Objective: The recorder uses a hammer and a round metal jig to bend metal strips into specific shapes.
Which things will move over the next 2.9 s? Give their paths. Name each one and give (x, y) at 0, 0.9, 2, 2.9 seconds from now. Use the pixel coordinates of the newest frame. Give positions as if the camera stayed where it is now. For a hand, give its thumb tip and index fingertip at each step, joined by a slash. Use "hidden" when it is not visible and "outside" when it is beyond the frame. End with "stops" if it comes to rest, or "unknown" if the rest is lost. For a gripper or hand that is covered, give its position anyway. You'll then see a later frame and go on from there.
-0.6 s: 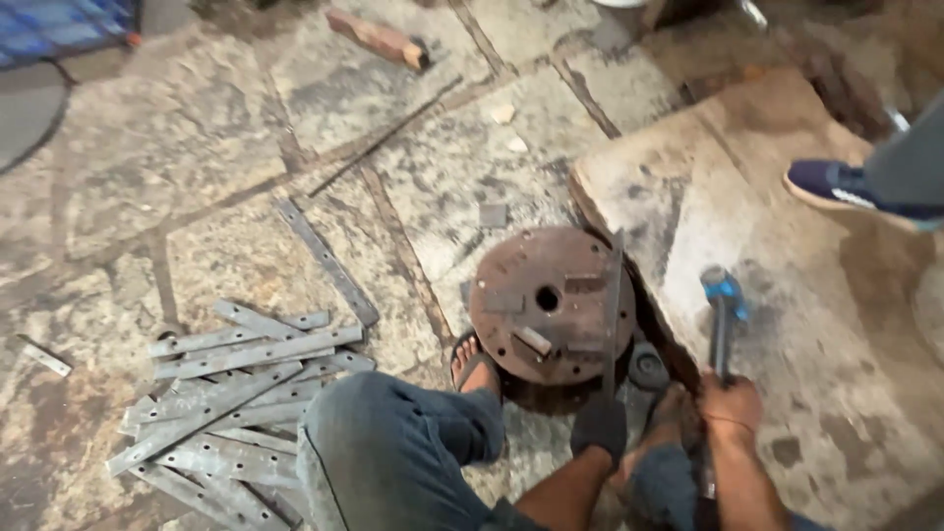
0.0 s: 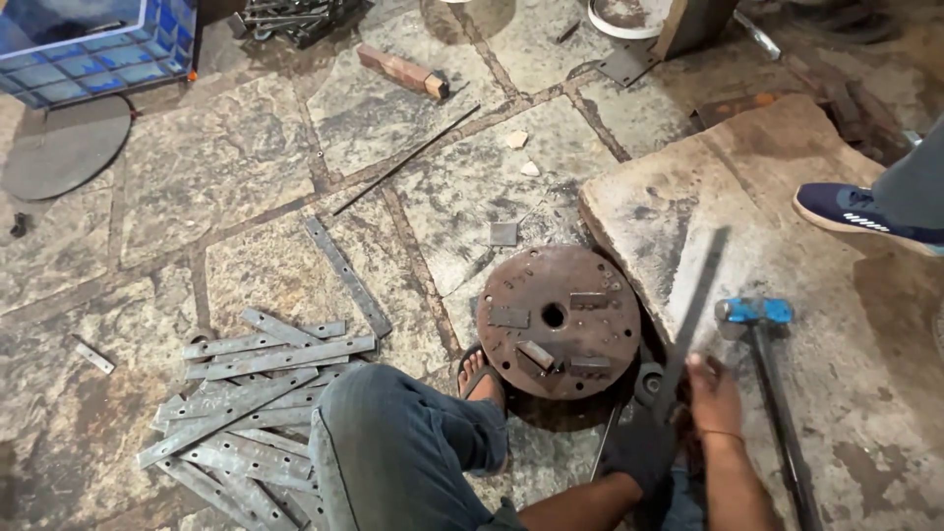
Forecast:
long gray metal strip with holes: (686, 336) (733, 346) (717, 346) (708, 322)
long gray metal strip: (608, 438) (634, 416) (671, 314) (684, 321)
left hand: (675, 420)/(649, 430) (618, 467)/(603, 468) (672, 288)/(677, 275) (682, 290)/(683, 276)
right hand: (692, 361)/(707, 360) (711, 358)/(728, 355) (717, 349)/(717, 336) (701, 346)/(700, 329)

